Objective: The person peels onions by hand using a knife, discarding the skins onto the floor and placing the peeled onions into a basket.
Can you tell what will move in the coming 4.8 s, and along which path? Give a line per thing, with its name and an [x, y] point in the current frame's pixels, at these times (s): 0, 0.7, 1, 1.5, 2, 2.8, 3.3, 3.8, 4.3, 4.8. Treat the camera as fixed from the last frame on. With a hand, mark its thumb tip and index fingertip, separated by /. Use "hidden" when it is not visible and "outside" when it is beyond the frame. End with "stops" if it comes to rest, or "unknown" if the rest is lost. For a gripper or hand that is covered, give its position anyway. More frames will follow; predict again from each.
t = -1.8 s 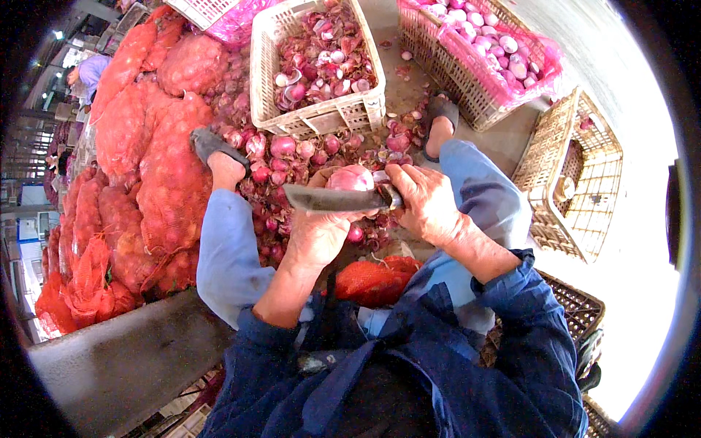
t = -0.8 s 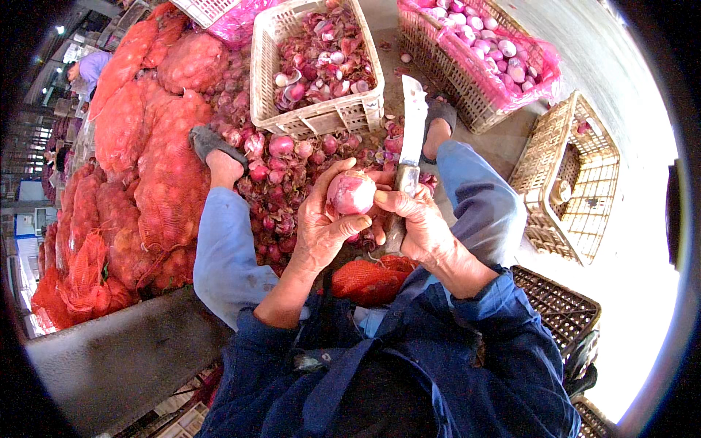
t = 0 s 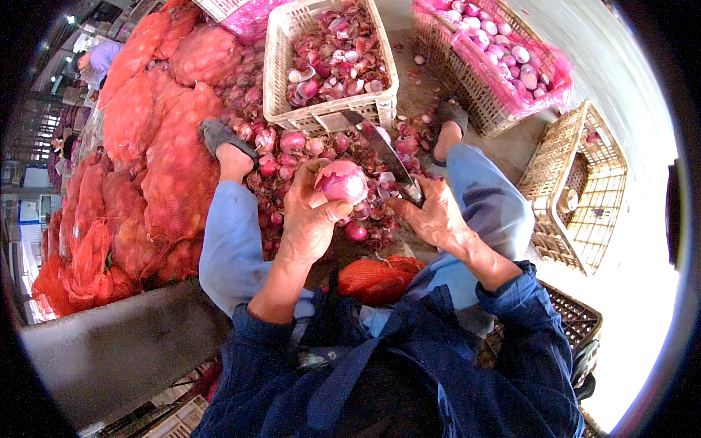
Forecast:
large knife with wooden handle: [386, 157] [423, 121] [431, 120] [351, 206] [341, 208] [347, 197] [400, 136] [407, 142] [417, 141] [424, 156]
small red onion: [343, 184] [374, 200] [362, 199] [347, 182] [349, 187] [350, 188] [347, 194] [356, 193] [370, 194] [388, 181]
left hand: [349, 205]/[335, 160] [376, 227]/[351, 170] [354, 223]/[352, 163] [329, 202]/[346, 162] [318, 204]/[343, 165] [336, 215]/[345, 178] [360, 215]/[341, 171] [374, 216]/[348, 168] [373, 217]/[350, 190] [387, 243]/[388, 233]
right hand: [392, 205]/[394, 186] [390, 182]/[391, 181] [398, 173]/[397, 172] [401, 217]/[395, 175] [391, 215]/[389, 172] [398, 198]/[396, 179] [374, 200]/[370, 177] [384, 188]/[372, 181] [384, 204]/[378, 171] [418, 165]/[389, 165]

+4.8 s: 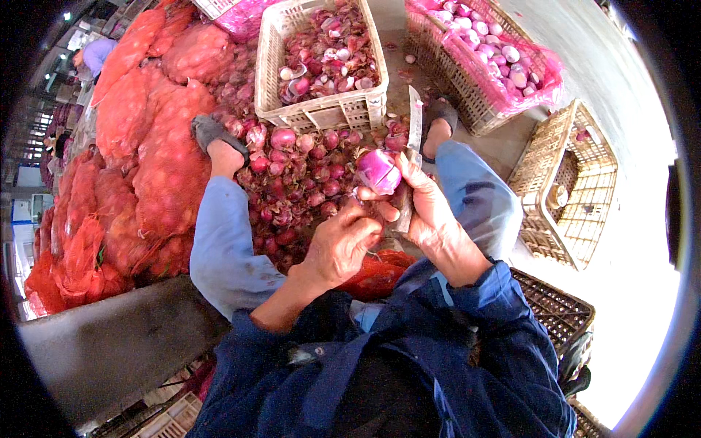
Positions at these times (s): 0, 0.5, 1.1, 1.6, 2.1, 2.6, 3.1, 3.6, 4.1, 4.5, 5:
large knife with wooden handle: [413, 148] [407, 132] [418, 143] [407, 134] [375, 181] [332, 199] [386, 143] [370, 176] [344, 205] [359, 170] [364, 144]
small red onion: [378, 172] [358, 186] [356, 198] [351, 196] [332, 188] [337, 187] [327, 185] [319, 182] [328, 186] [334, 201] [356, 195]
left hand: [377, 233]/[378, 224] [374, 209]/[346, 163] [382, 225]/[359, 170] [352, 208]/[350, 172] [343, 212]/[323, 162] [349, 217]/[331, 170] [327, 213]/[324, 155] [314, 200]/[322, 159] [324, 204]/[332, 166] [344, 222]/[338, 165] [368, 226]/[355, 175]
right hand: [407, 156]/[378, 156] [372, 174]/[367, 174] [378, 186]/[381, 185] [373, 182]/[380, 188] [390, 199]/[397, 175] [386, 195]/[382, 170] [389, 185]/[396, 175] [379, 218]/[385, 192] [374, 221]/[378, 198] [362, 233]/[356, 223] [351, 207]/[355, 197]

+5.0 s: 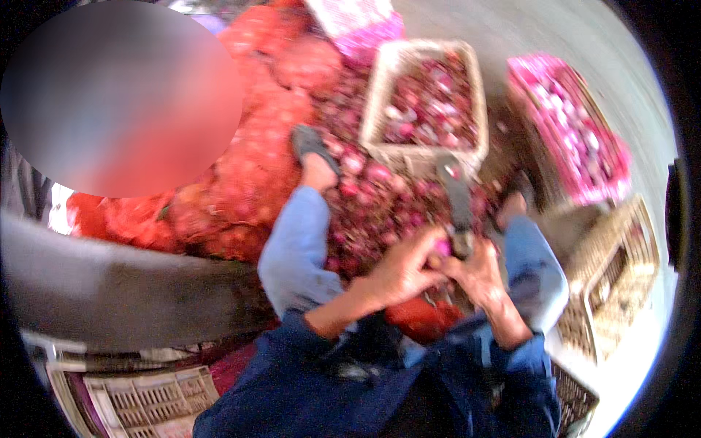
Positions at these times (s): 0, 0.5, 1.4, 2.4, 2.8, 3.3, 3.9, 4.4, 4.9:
large knife with wooden handle: [459, 206] [446, 202] [461, 211] [480, 214] [482, 215] [420, 251] [455, 214] [455, 209] [464, 205]
small red onion: [440, 247] [424, 256] [423, 260] [432, 243] [441, 233] [416, 231] [420, 239] [423, 247] [421, 248]
left hand: [441, 277]/[444, 231] [426, 277]/[425, 238] [430, 281]/[413, 250] [431, 254]/[425, 218] [443, 255]/[435, 212] [421, 251]/[415, 212] [427, 258]/[415, 223] [434, 270]/[417, 238] [427, 270]/[420, 236]
right hand: [435, 256]/[439, 249] [428, 259]/[427, 248] [431, 258]/[427, 247] [456, 246]/[436, 227] [461, 245]/[442, 234] [457, 264]/[465, 226] [436, 262]/[444, 244] [439, 261]/[442, 248] [444, 256]/[445, 252]

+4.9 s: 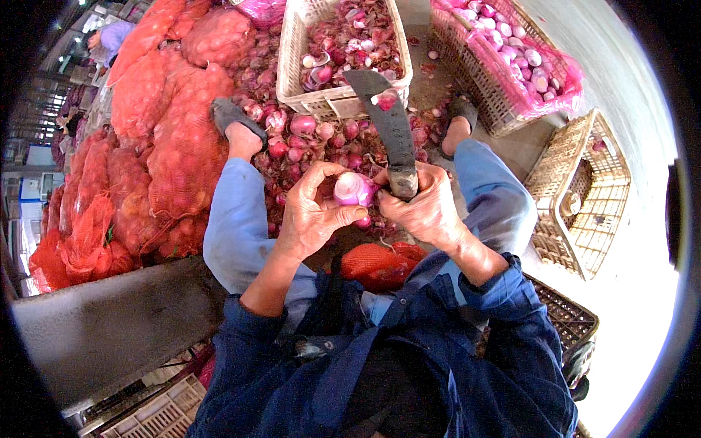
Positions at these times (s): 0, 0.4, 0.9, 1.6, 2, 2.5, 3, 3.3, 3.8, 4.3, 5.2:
large knife with wooden handle: [394, 131] [400, 122] [439, 113] [373, 130] [394, 118] [433, 108] [404, 145] [339, 200] [407, 139] [412, 116] [436, 154]
small red onion: [354, 189] [355, 187] [343, 180] [347, 176] [352, 184] [344, 179] [341, 178] [345, 175] [338, 185] [346, 162] hidden
left hand: [367, 211]/[350, 176] [368, 210]/[354, 166] [332, 201]/[336, 152] [358, 201]/[335, 155] [360, 209]/[340, 163] [323, 200]/[338, 149] [343, 203]/[331, 149] [349, 198]/[333, 154] [335, 209]/[332, 160] [346, 170]/[345, 147] [331, 184]/[330, 185]
right hand: [383, 193]/[384, 188] [380, 198]/[385, 194] [408, 174]/[410, 168] [371, 190]/[378, 178] [380, 184]/[387, 187] [411, 166]/[411, 163] [414, 178]/[420, 153] [397, 203]/[396, 163] [426, 164]/[437, 155] [408, 170]/[413, 171] [426, 192]/[424, 191]

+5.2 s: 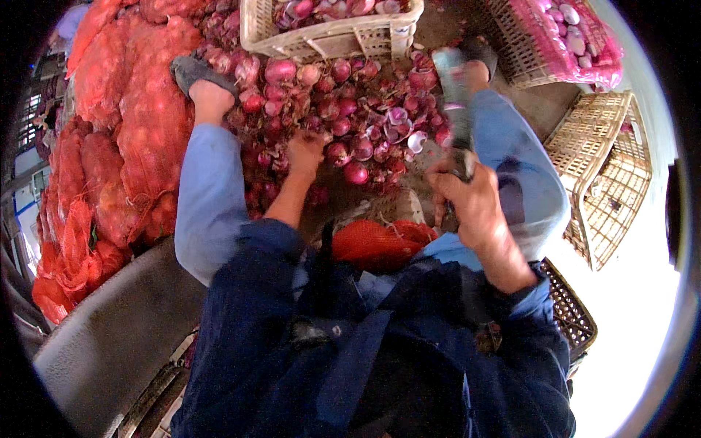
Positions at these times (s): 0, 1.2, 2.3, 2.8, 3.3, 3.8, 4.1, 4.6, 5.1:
large knife with wooden handle: [457, 120] [440, 155] [365, 152] [443, 89] [463, 101] [410, 104] [341, 167] [336, 166] [498, 82]
large red onion: [355, 173] [387, 138] [373, 203] [360, 187] [342, 183] [325, 172] [328, 181] [330, 176] [310, 186]
left hand: [320, 137]/[319, 139] [368, 162]/[382, 88] [357, 223]/[381, 149] [381, 234]/[344, 122] [381, 211]/[324, 116] [349, 206]/[313, 109] [343, 221]/[315, 112] [361, 204]/[328, 138] [326, 223]/[309, 112]
right hand: [441, 172]/[438, 169] [437, 166]/[446, 142] [432, 161]/[425, 129] [403, 158]/[379, 124] [415, 166]/[397, 129] [425, 161]/[425, 119] [416, 185]/[404, 127] [409, 168]/[407, 147] [455, 118]/[471, 101]

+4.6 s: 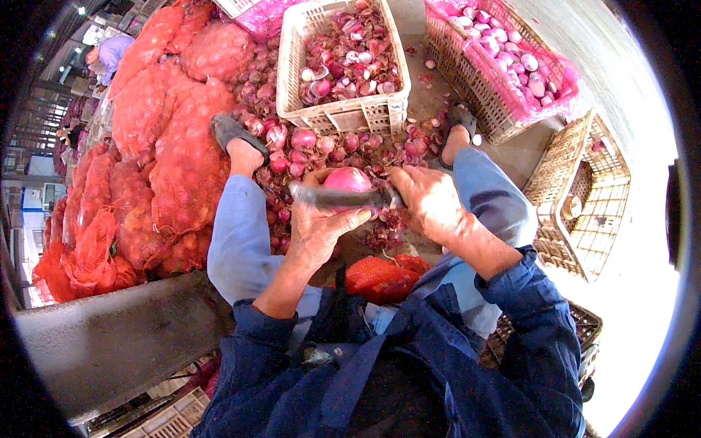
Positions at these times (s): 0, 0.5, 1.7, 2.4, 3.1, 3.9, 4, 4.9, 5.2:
large knife with wooden handle: [348, 198] [457, 129] [371, 204] [367, 200] [371, 158] [380, 136] [404, 120] [420, 114] [422, 149]
large red onion: [347, 188] [338, 183] [342, 192] [342, 195] [341, 198] [350, 204] [351, 205] [356, 215] [348, 198]
left hand: [367, 213]/[344, 174] [345, 212]/[334, 153] [346, 209]/[342, 166] [356, 221]/[336, 165] [362, 225]/[337, 168] [366, 230]/[353, 175] [359, 231]/[353, 172] [354, 241]/[359, 174] [352, 220]/[349, 169]
right hand: [400, 199]/[397, 182] [429, 160]/[442, 148] [389, 229]/[390, 206] [370, 246]/[371, 239] [375, 214]/[376, 181] [381, 198]/[379, 189] [383, 190]/[380, 189] [397, 165]/[399, 160] [419, 171]/[426, 156]

